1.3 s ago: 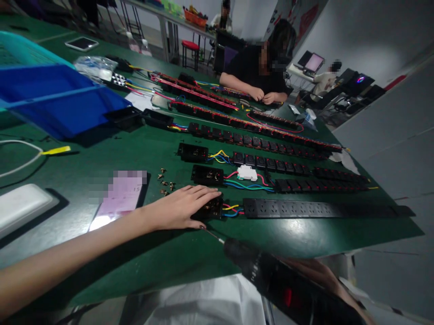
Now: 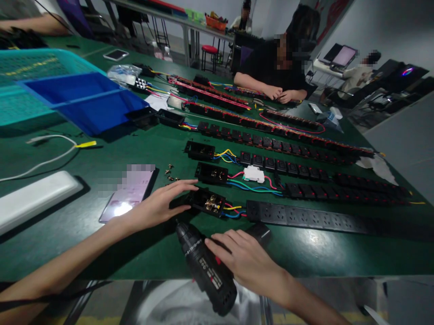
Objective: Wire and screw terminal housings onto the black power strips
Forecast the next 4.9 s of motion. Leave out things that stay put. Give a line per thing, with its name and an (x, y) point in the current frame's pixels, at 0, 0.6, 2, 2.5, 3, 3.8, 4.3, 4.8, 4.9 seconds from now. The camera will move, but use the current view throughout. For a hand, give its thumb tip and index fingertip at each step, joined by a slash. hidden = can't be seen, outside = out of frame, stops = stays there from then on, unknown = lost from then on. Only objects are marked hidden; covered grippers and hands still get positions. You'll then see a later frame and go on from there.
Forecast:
black cordless drill: (214, 266) (212, 269) hidden (286, 237) (271, 229) (268, 227) (269, 228) (273, 230) (274, 229)
small brass terminal screw: hidden hidden (201, 188) (221, 192) (216, 191) (215, 188) (212, 190) stops
left hand: (191, 207)/(199, 190) (173, 186)/(177, 179) (202, 194)/(203, 188) (222, 197)/(224, 192) (216, 193)/(218, 190) (214, 191)/(216, 188) (213, 194)/(213, 190) stops

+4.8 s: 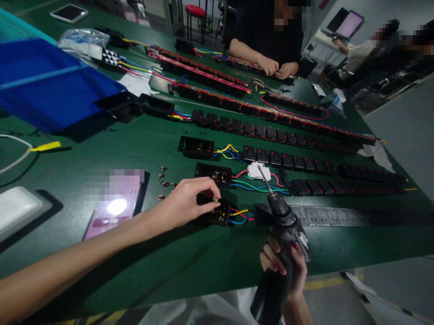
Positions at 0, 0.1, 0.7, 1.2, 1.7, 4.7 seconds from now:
small brass terminal screw: (216, 200) (216, 203) (213, 203) (214, 206) (215, 206) (219, 211)
left hand: (220, 203)/(217, 200) (221, 205)/(219, 202) (216, 205)/(216, 204) (218, 209)/(217, 206) (217, 207)/(218, 209) (213, 215)/(224, 213)
right hand: (292, 246)/(284, 250) (291, 246)/(282, 245) (288, 244)/(277, 234) stops

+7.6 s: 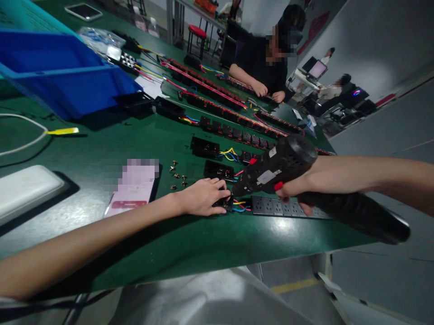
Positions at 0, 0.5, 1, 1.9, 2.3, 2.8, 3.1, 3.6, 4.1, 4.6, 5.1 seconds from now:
black cordless drill: (298, 172) (299, 172) (298, 172) (297, 172) (296, 171) (331, 226) (354, 263) (259, 277) (235, 260) (229, 250) (229, 250)
small brass terminal screw: hidden hidden hidden hidden hidden hidden hidden hidden hidden (195, 183) (222, 195)
left hand: (227, 211)/(226, 198) (227, 211)/(227, 199) (227, 211)/(226, 200) (227, 211)/(227, 199) (227, 211)/(226, 200) (226, 211)/(227, 199) (225, 213)/(229, 196) (190, 185)/(193, 179) (179, 188)/(177, 186) (195, 184)/(195, 184) (223, 196)/(222, 195)

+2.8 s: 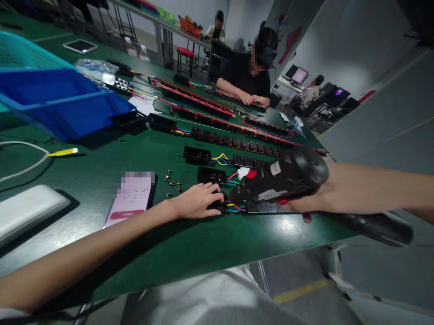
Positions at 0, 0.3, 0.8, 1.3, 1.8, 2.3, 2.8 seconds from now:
black cordless drill: (303, 210) (325, 239) (255, 271) (231, 258) (225, 249) stops
small brass terminal screw: hidden hidden hidden hidden (188, 188) (214, 197) (220, 196)
left hand: (220, 212)/(220, 202) (220, 214)/(222, 198) (184, 190)/(186, 185) (174, 195)/(172, 194) (188, 189)/(189, 189) (215, 197)/(215, 197) (221, 197)/(221, 196)

